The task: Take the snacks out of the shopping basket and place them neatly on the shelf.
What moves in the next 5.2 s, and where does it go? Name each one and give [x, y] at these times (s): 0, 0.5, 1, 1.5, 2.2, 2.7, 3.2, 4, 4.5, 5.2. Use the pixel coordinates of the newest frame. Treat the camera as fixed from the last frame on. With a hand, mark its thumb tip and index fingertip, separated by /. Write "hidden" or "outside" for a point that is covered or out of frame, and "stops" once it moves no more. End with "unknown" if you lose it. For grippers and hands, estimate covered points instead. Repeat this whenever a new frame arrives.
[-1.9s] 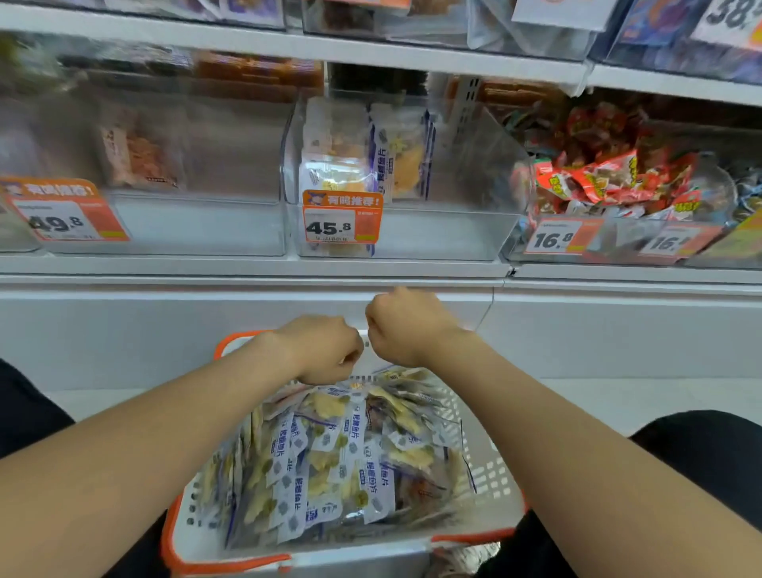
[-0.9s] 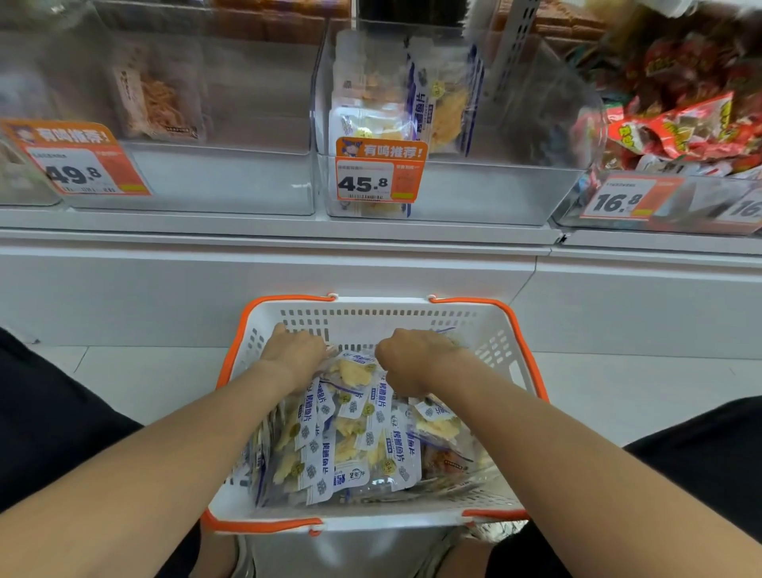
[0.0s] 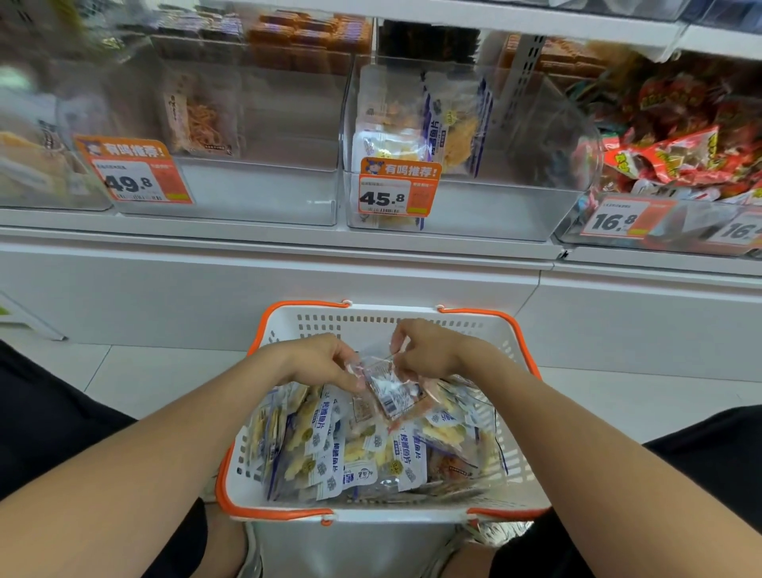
clear packet of orange shredded snack: [395, 393] [398, 325] [368, 320] [373, 333] [308, 214] [234, 90] [199, 119] [191, 112] [197, 118] [197, 118]
left hand: [369, 391]/[363, 390] [371, 311]/[385, 307] [347, 287]/[356, 293] [364, 295]/[365, 292] [259, 177]/[281, 148] [168, 125]/[145, 158] [168, 130]/[164, 149] [180, 138]/[170, 153] [272, 224]/[269, 220] [337, 307]/[334, 314]
right hand: [401, 361]/[396, 349] [398, 306]/[398, 322] [388, 284]/[396, 317] [378, 273]/[388, 294] [299, 190]/[298, 209] [228, 79]/[230, 90] [216, 115]/[212, 111] [215, 134]/[208, 149] [302, 205]/[295, 217] [394, 373]/[371, 351]

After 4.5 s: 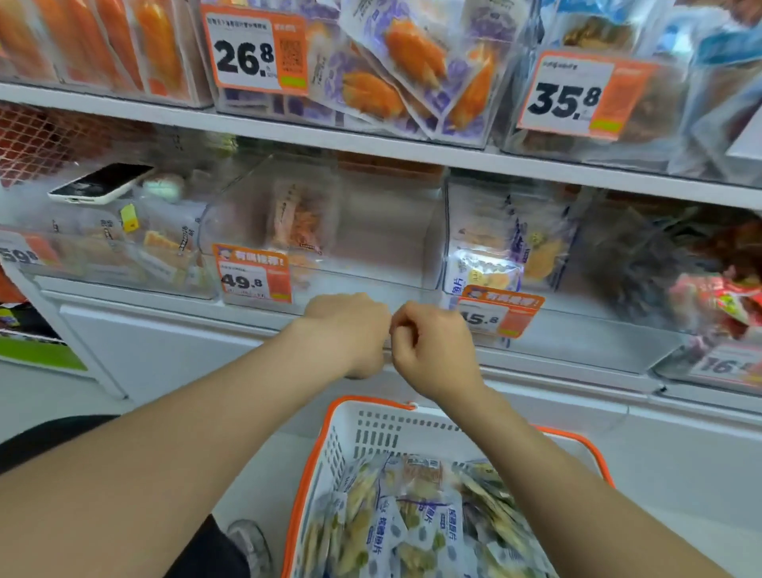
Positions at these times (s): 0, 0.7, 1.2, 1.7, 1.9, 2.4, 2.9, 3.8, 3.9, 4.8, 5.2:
clear packet of orange shredded snack: [423, 479] [414, 484] [401, 445] [382, 381] [379, 329] [348, 211] [311, 222] [302, 224] [300, 223] [292, 211] [293, 212]
left hand: [375, 343]/[372, 338] [418, 426]/[413, 432] [378, 393]/[394, 386] [402, 344]/[392, 355] [391, 287]/[383, 302] [311, 238]/[307, 224] [244, 210]/[257, 192] [261, 236]/[261, 241] [262, 236]/[260, 240] [265, 242]/[260, 249] [262, 245]/[253, 247]
right hand: [407, 328]/[395, 336] [463, 502]/[438, 470] [438, 405]/[433, 422] [426, 356]/[414, 373] [398, 344]/[394, 333] [331, 236]/[365, 226] [308, 216]/[320, 205] [271, 258]/[280, 248] [276, 254]/[280, 242] [282, 231]/[312, 190] [281, 232]/[307, 192]

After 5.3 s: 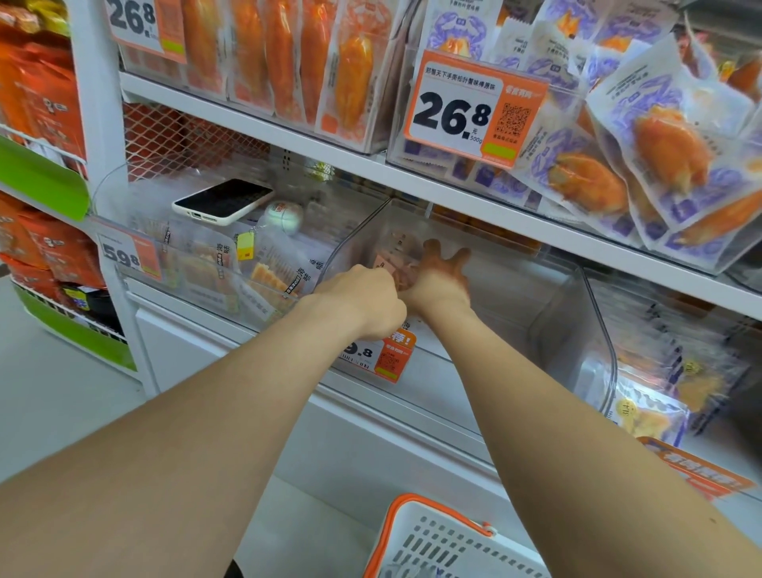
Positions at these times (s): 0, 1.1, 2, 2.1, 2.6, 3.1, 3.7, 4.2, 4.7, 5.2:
clear packet of orange shredded snack: [400, 265] [401, 293] stops
white and blue fish fillet packet: outside outside outside outside outside outside [741, 402] [686, 397] [689, 395] [695, 398]
left hand: [382, 307]/[376, 310] [565, 503]/[564, 493] outside outside outside [756, 479]/[741, 488] [753, 490]/[679, 459] outside/[678, 453] outside/[726, 444] outside
right hand: [388, 291]/[427, 252] [555, 540]/[540, 557] outside outside outside outside outside [722, 423]/[734, 425] [710, 433]/[710, 425] outside

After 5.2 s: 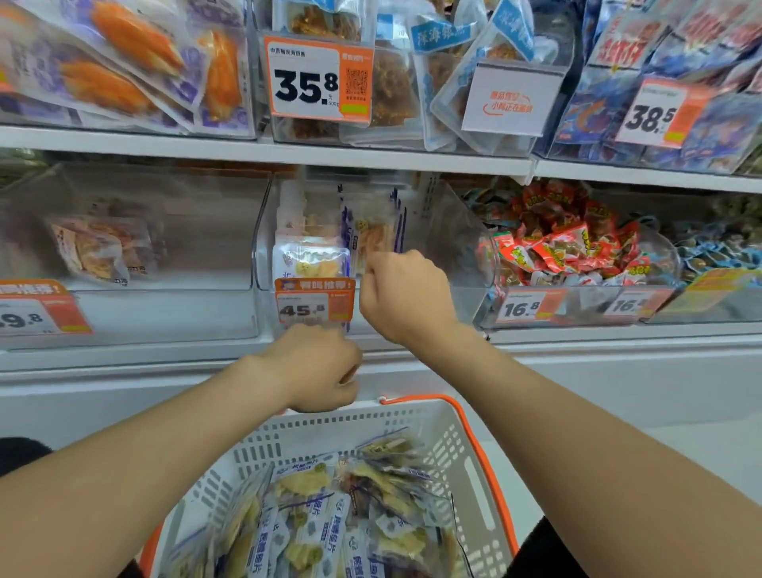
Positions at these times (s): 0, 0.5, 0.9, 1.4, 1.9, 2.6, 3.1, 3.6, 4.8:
white and blue fish fillet packet: hidden hidden [311, 537] [318, 518] [336, 373] [417, 231] [379, 247] [369, 247] [373, 245]
left hand: [354, 382]/[336, 379] [295, 516]/[314, 515] [249, 565]/[270, 557] [324, 475]/[327, 478] [344, 325]/[349, 326] [323, 258]/[336, 247] [319, 261]/[337, 255] [320, 261]/[327, 279] [334, 517]/[339, 510]
right hand: [371, 273]/[382, 288] [377, 454]/[378, 455] [349, 449]/[349, 456] [366, 437]/[368, 443] [353, 384]/[356, 381] [448, 221]/[442, 224] [395, 241]/[419, 253] [387, 255]/[398, 246] [378, 431]/[380, 437]

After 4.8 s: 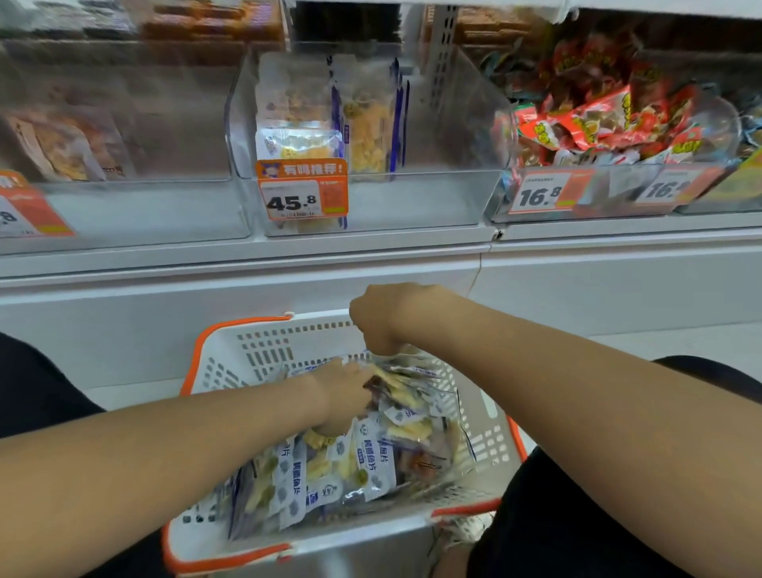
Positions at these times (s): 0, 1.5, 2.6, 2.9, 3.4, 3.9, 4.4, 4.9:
white and blue fish fillet packet: [375, 384] [355, 218] [405, 94] [382, 131] [371, 134] stops
left hand: [343, 404]/[349, 399] [348, 110]/[347, 118] [351, 104]/[339, 101] [348, 194]/[331, 158] [348, 193]/[330, 180] [365, 174]/[349, 121] [368, 334]/[360, 336] [366, 400]/[393, 371]
right hand: [380, 324]/[382, 329] [374, 182]/[380, 192] [417, 98]/[418, 103] [404, 127]/[408, 134] [381, 148]/[406, 144] [385, 106]/[400, 125] [420, 282]/[418, 278] [399, 294]/[391, 285]

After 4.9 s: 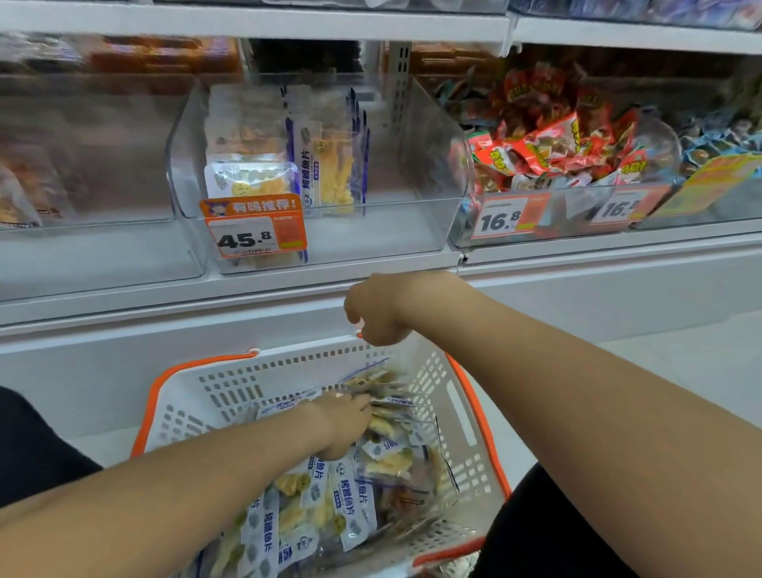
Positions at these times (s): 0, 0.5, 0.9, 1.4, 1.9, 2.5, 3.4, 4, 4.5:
white and blue fish fillet packet: hidden [385, 389] [384, 367] [356, 286] [344, 176] [349, 137] [332, 166] [324, 162] [330, 157]
left hand: [340, 437]/[367, 403] [361, 427]/[376, 406] [365, 332]/[380, 330] [350, 220]/[369, 239] [328, 169]/[308, 191] [276, 142]/[290, 138] [263, 192]/[278, 154] [302, 213]/[271, 127] [334, 198]/[295, 131]
right hand: [366, 326]/[359, 316] [379, 321]/[372, 313] [419, 304]/[423, 312] [369, 259]/[357, 291] [376, 163]/[365, 167] [367, 136]/[373, 127] [313, 201]/[349, 179] [319, 191]/[348, 177] [325, 184]/[354, 155]

